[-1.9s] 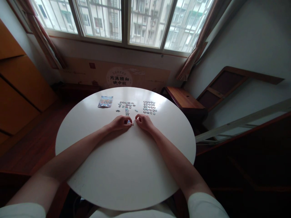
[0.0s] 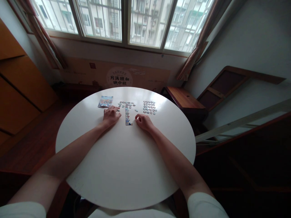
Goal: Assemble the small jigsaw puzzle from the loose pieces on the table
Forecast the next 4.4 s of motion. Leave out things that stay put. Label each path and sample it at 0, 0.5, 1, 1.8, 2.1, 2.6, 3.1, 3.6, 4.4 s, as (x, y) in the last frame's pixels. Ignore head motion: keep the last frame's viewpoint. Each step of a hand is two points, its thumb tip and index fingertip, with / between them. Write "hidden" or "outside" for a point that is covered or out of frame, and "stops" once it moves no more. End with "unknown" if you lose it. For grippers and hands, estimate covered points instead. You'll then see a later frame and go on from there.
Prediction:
small dark jigsaw piece: (118, 111) (119, 111) (120, 113) (121, 112) (124, 112) (128, 113) (130, 116) stops
left hand: (120, 113)/(120, 109) (120, 113)/(120, 112) (121, 114)/(120, 114) (122, 113)/(121, 113) (125, 111)/(124, 112) (130, 114)/(128, 113) (132, 117)/(129, 116) (131, 116)/(128, 116) (129, 116)/(129, 115)
right hand: (137, 120)/(135, 119) (137, 120)/(135, 119) (137, 120)/(135, 120) (137, 120)/(135, 120) (137, 117)/(136, 118) (131, 120)/(131, 121) (131, 119)/(131, 118) (132, 118)/(132, 119) (134, 118)/(134, 119)

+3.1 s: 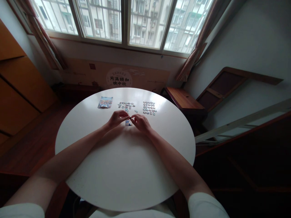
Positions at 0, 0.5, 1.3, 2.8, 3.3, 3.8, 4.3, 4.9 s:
small dark jigsaw piece: (130, 117) (130, 117) (131, 117) (131, 118) (131, 119) (131, 119) (134, 122) (134, 124)
left hand: (131, 118)/(128, 117) (131, 117)/(128, 117) (128, 117)/(129, 116) (129, 119)/(129, 119) (129, 119)/(129, 120) (129, 120)/(129, 120) (129, 121)/(123, 124) (130, 124)/(123, 125)
right hand: (131, 119)/(131, 119) (132, 119)/(132, 120) (134, 118)/(133, 119) (134, 120)/(133, 120) (132, 121)/(131, 119) (133, 121)/(132, 120) (136, 124)/(136, 123) (135, 126)/(135, 125)

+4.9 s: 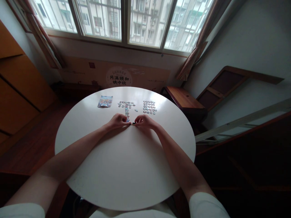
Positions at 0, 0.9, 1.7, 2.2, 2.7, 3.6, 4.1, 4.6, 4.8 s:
left hand: (131, 123)/(123, 124) (130, 123)/(123, 124) (130, 123)/(123, 124) (130, 123)/(124, 124) (129, 118)/(128, 110) (126, 119)/(125, 115) (122, 114)/(122, 111) (124, 115)/(125, 111) (125, 115)/(125, 112)
right hand: (135, 125)/(135, 124) (136, 125)/(135, 124) (134, 123)/(134, 123) (138, 116)/(137, 117) stops

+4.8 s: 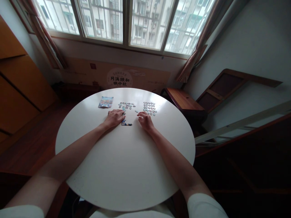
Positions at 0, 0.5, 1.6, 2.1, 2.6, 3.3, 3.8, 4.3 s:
small patterned jigsaw piece: (123, 103) (123, 103) (124, 103) (124, 103) (130, 102) (137, 114) (137, 122) (136, 122)
right hand: (140, 118)/(136, 117) (138, 110)/(136, 109) (123, 104)/(124, 103) (124, 104)/(124, 103) (129, 102)/(128, 102) (138, 116)/(136, 116) (136, 122)/(137, 121) (139, 123)/(138, 123)

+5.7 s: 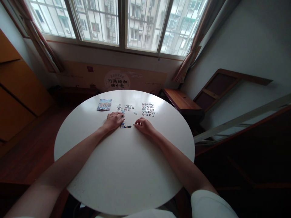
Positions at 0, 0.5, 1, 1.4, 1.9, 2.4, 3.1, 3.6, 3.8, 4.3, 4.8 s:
right hand: (135, 125)/(135, 125) (135, 126)/(136, 125) (133, 127)/(133, 126) (132, 127)/(133, 127) (132, 127)/(132, 127) (133, 128)/(131, 128) (130, 130)/(128, 127) stops

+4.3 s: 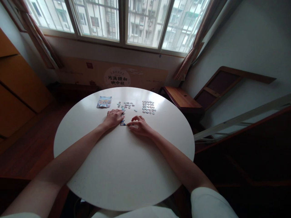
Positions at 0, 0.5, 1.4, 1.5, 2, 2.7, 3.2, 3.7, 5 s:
right hand: (130, 128)/(126, 125) (130, 128)/(126, 124) (130, 128)/(127, 123) (130, 128)/(127, 123) (131, 128)/(127, 121) (131, 127)/(127, 121) (132, 125)/(129, 121) (137, 122)/(135, 122) (136, 123)/(133, 124)

